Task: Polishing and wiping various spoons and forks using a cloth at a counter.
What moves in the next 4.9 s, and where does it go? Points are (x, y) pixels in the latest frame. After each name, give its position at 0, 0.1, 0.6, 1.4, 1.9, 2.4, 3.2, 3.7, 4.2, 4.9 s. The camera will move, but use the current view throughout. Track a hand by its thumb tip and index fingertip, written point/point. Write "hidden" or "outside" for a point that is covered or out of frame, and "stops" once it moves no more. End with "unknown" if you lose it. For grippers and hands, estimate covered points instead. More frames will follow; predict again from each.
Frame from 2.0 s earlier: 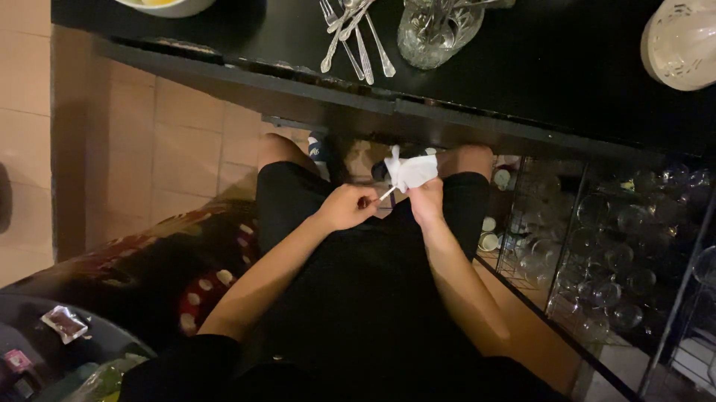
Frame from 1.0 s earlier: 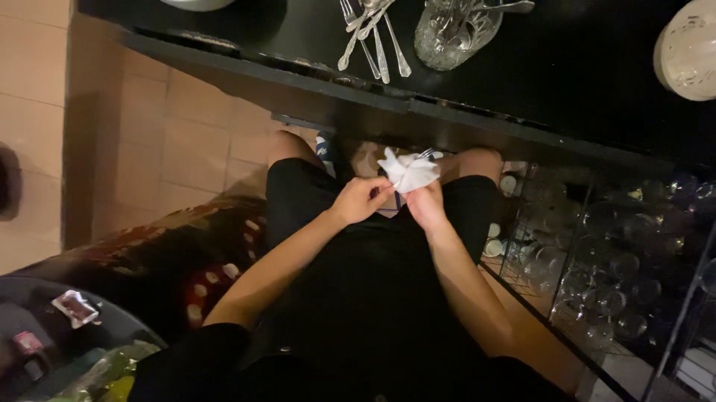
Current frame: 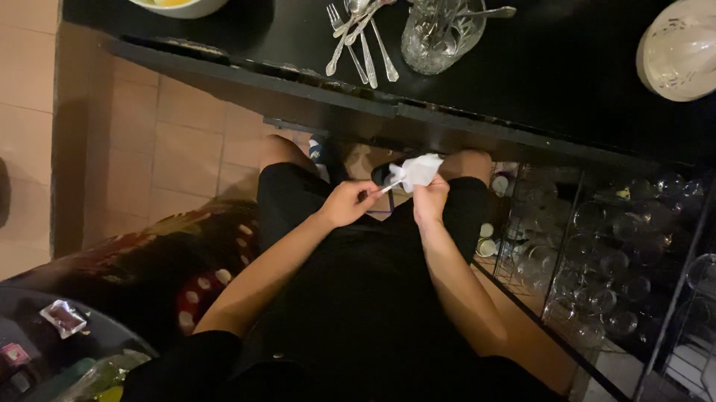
white cloth: (417, 171) (413, 175) (402, 169) (401, 174) (407, 168) (412, 166) (402, 171) (435, 162) (419, 167) (411, 172)
silver fork: (394, 184) (392, 184) (386, 184) (398, 174) (390, 182) (395, 178) (389, 186) (360, 139) (336, 36) (336, 36)
left hand: (380, 195)/(378, 194) (380, 194)/(380, 193) (380, 193)/(378, 193) (383, 192)/(382, 191) (383, 193)/(379, 193) (383, 189)/(380, 190) (384, 194)/(380, 192) (348, 160)/(348, 162) (323, 12)/(314, 30) outside/(338, 2)
right hand: (415, 170)/(413, 165) (418, 172)/(415, 165) (407, 172)/(400, 172) (400, 172)/(397, 163) (408, 171)/(401, 166) (423, 165)/(417, 154) (402, 169)/(396, 163) (437, 160)/(437, 150) (423, 165)/(417, 154) (416, 167)/(408, 157)

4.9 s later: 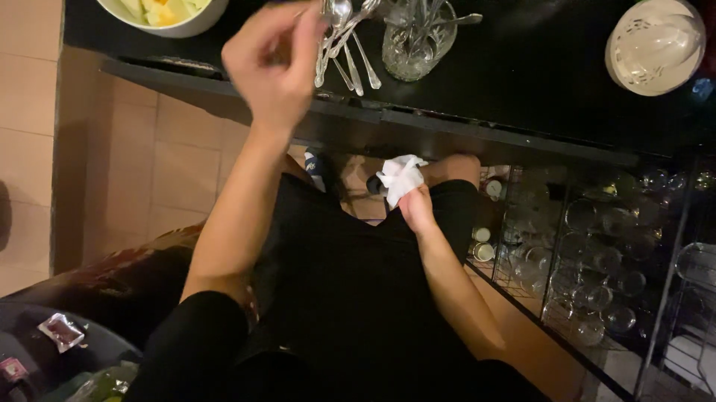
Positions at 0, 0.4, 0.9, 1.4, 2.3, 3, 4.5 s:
white cloth: (402, 178) (381, 176) (419, 176) (408, 173) (396, 177) (389, 181) (408, 173)
silver fork: (326, 22) (352, 157) (391, 186) (386, 184) (381, 184) (389, 165) (389, 184)
left hand: (310, 19)/(311, 20) (339, 165)/(344, 163) (377, 199)/(374, 203) (374, 198)/(369, 202) (376, 195)/(372, 197) (375, 193)/(372, 195) (377, 200)/(372, 203)
right hand: (406, 173)/(398, 164) (385, 181)/(380, 165) (415, 172)/(415, 167) (402, 172)/(402, 163) (391, 178)/(387, 169) (383, 183)/(380, 174) (407, 170)/(406, 161)

